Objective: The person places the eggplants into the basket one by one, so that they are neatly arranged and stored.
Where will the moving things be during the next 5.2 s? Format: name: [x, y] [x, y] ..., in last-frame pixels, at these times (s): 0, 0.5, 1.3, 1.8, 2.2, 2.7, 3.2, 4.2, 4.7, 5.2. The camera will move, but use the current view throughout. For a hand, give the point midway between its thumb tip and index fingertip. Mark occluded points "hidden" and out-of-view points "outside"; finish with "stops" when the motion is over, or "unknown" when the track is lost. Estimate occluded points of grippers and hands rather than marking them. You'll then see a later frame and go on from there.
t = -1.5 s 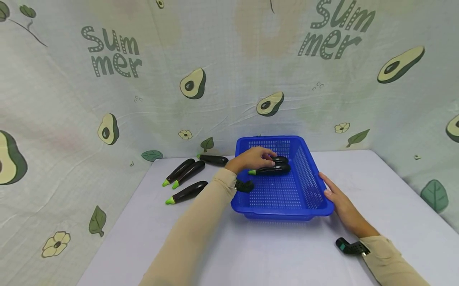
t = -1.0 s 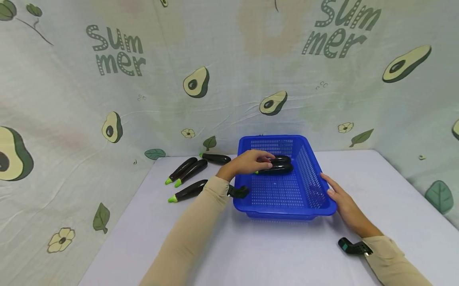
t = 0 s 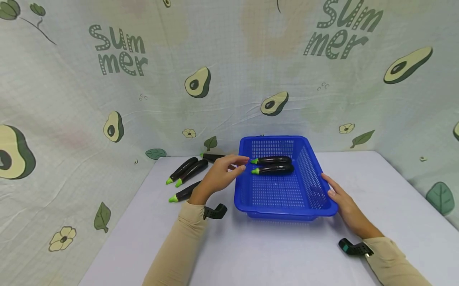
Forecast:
dark purple eggplant with green stem: [187, 192] [187, 192] [187, 192] [187, 192] [192, 189] [191, 189] [191, 187] [197, 179] stops
left hand: [249, 165] [236, 172] [208, 176] [199, 182] [197, 189] [194, 189] [192, 188] [198, 183] stops

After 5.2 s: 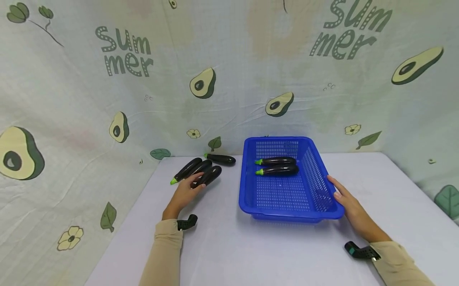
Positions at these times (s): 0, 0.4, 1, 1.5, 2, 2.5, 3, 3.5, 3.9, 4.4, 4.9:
dark purple eggplant with green stem: [204, 179] [207, 180] [212, 178] [214, 177] [219, 175] [220, 172] [226, 168] [233, 161] [239, 159] [245, 156] [248, 154]
left hand: [204, 181] [206, 181] [210, 180] [214, 178] [218, 177] [220, 174] [226, 169] [233, 163] [239, 160] [245, 157] [248, 156]

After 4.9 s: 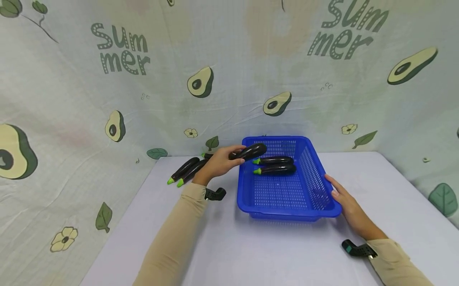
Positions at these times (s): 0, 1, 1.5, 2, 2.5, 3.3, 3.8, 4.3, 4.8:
dark purple eggplant with green stem: [247, 153] [260, 153] [268, 156] [275, 156] [279, 159] [280, 164] [280, 167] [282, 168] [283, 170]
left hand: [247, 155] [261, 154] [269, 157] [277, 157] [282, 160] [283, 164] [285, 168] [287, 169] [288, 171]

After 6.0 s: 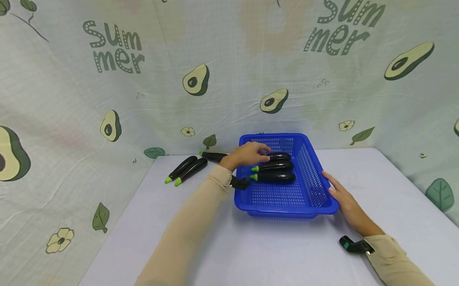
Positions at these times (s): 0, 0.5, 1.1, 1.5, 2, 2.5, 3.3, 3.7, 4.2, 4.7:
left hand: [273, 157] [264, 154] [245, 153] [236, 158] [223, 164] [212, 167] [194, 168] [190, 170] [188, 172] [187, 173]

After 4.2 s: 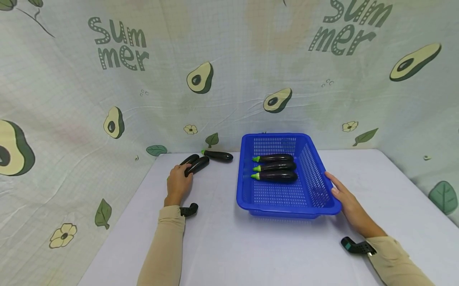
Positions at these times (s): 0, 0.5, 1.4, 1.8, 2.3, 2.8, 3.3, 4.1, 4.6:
dark purple eggplant with green stem: [195, 168] [194, 168] [197, 166] [200, 164] [201, 162] [200, 161] [201, 158] [214, 156] [220, 154]
left hand: [190, 170] [189, 171] [193, 171] [196, 169] [197, 167] [198, 165] [198, 161] [212, 159] [217, 157]

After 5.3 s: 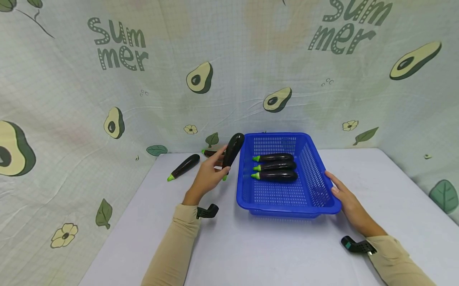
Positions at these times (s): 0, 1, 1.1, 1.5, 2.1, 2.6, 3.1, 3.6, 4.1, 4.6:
dark purple eggplant with green stem: [230, 154] [255, 156] [258, 155] [270, 159] [279, 167] [284, 177] [284, 182] [283, 181] [282, 189] [281, 191]
left hand: [229, 158] [251, 161] [254, 161] [264, 164] [274, 171] [279, 179] [282, 184] [281, 183] [281, 179] [278, 165]

